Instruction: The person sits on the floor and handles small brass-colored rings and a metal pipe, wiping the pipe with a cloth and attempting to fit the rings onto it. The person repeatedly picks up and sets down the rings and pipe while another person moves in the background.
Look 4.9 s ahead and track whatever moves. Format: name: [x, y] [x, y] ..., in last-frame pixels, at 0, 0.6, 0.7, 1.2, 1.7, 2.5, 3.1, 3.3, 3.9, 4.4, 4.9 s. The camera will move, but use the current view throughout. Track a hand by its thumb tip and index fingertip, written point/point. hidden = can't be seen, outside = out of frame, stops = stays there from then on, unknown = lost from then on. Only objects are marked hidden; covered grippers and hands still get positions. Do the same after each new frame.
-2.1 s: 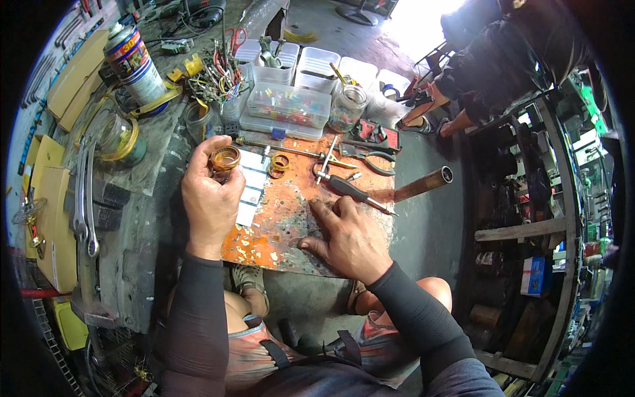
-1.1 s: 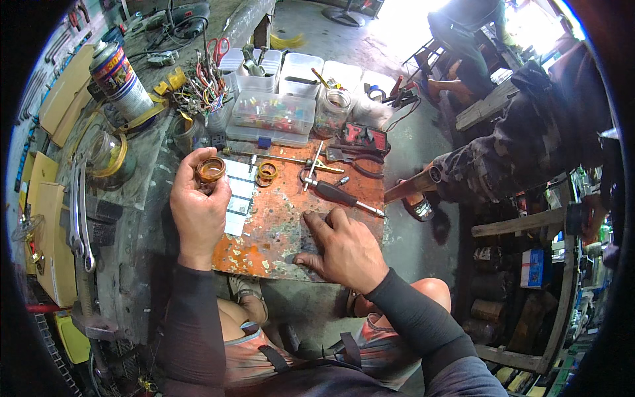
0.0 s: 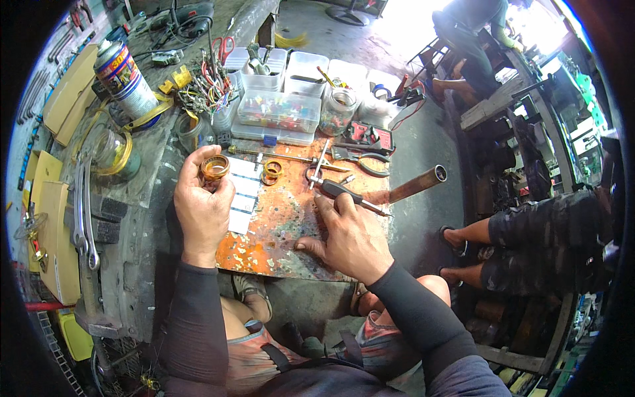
right hand: [302, 244]/[316, 202] [301, 255]/[312, 214] [301, 253]/[313, 212] [301, 264]/[310, 221] [307, 254]/[321, 205] [307, 259]/[321, 213] [304, 258]/[310, 212] [300, 262]/[305, 214] [304, 257]/[315, 208] [305, 257]/[315, 209] [300, 260]/[305, 213]

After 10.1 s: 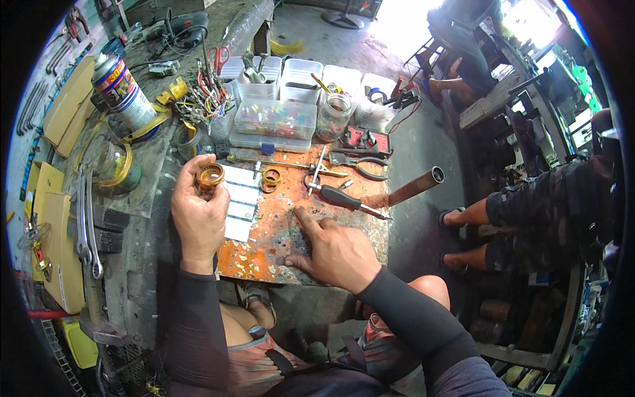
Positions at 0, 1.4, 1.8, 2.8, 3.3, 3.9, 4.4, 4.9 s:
T-handle wrench with black grip: [340, 198] [340, 198] [340, 198] [333, 196] [340, 181] [347, 185] stops
right hand: [291, 261]/[305, 208] [334, 255]/[348, 227] [338, 194]/[339, 189] [344, 195]/[340, 183] [343, 191]/[345, 174] [337, 212]/[332, 185] [345, 223]/[340, 206] [341, 249]/[332, 218]

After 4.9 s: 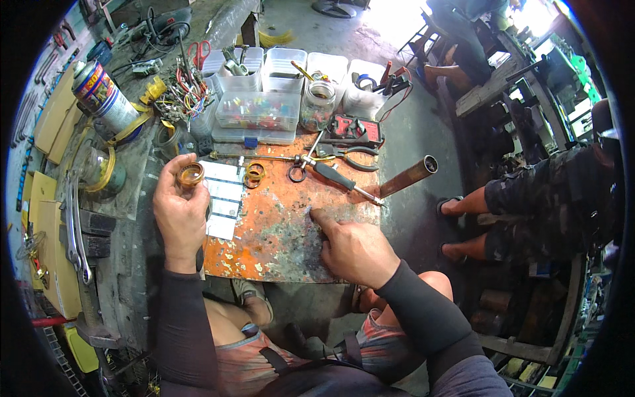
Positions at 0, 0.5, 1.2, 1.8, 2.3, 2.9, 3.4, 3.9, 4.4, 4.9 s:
right hand: [330, 244]/[320, 212] [328, 242]/[319, 207] [320, 247]/[299, 209] [324, 248]/[303, 211] [337, 234]/[319, 203] [356, 224]/[362, 220] [360, 265]/[357, 247] [353, 270]/[351, 248] [347, 267]/[346, 244] [307, 280]/[297, 240]

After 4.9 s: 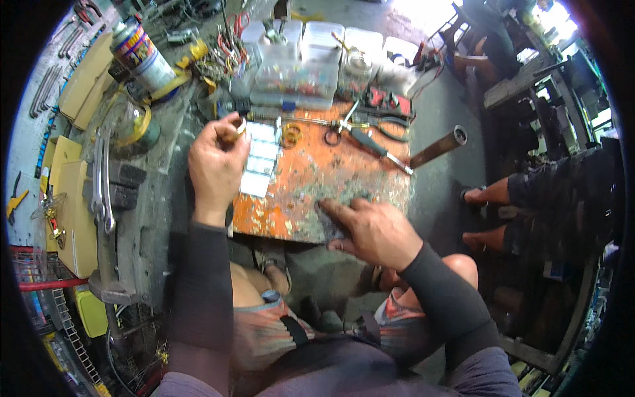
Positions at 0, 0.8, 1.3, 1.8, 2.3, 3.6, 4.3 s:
wide brass ring: [230, 133] [255, 145] [324, 199] stops
left hand: [243, 133]/[237, 136] [277, 150]/[253, 122] [324, 211]/[328, 166] [321, 212]/[340, 178] [327, 212]/[338, 184] [324, 211]/[333, 174] [328, 213]/[340, 179]
right hand: [335, 244]/[329, 202] [367, 214]/[368, 186] [336, 210]/[332, 188] [334, 214]/[330, 191] [328, 218]/[333, 188] [335, 216]/[337, 191] [338, 206]/[335, 183]

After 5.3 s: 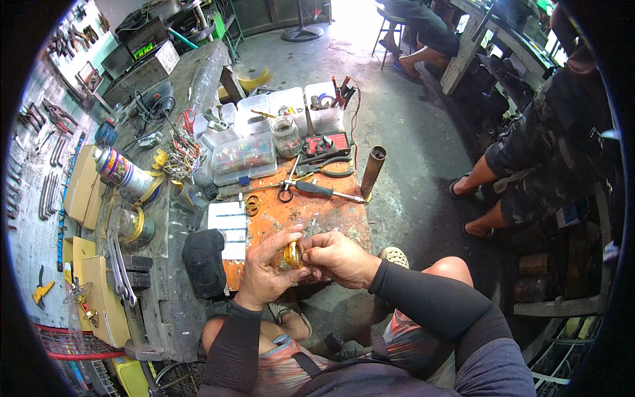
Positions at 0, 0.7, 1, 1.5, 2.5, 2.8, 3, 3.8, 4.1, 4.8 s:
wide brass ring: [293, 255] [299, 258] [294, 253] [300, 259] [279, 246] [282, 249] [284, 248] [285, 247] [287, 238] [295, 221]
left hand: [310, 273]/[298, 234] [311, 277]/[304, 241] [306, 273]/[298, 239] [315, 278]/[303, 244] [275, 260]/[278, 227] [277, 263]/[284, 231] [277, 262]/[286, 232] [291, 265]/[281, 230] [291, 241]/[291, 225] [220, 230]/[207, 219]
right hand: [303, 255]/[297, 259] [304, 257]/[300, 265] [305, 258]/[302, 266] [309, 258]/[312, 267] [309, 254]/[300, 243] [311, 257]/[300, 246] [308, 260]/[298, 248] [337, 223]/[326, 220] [342, 233]/[346, 255] [406, 282]/[403, 291]

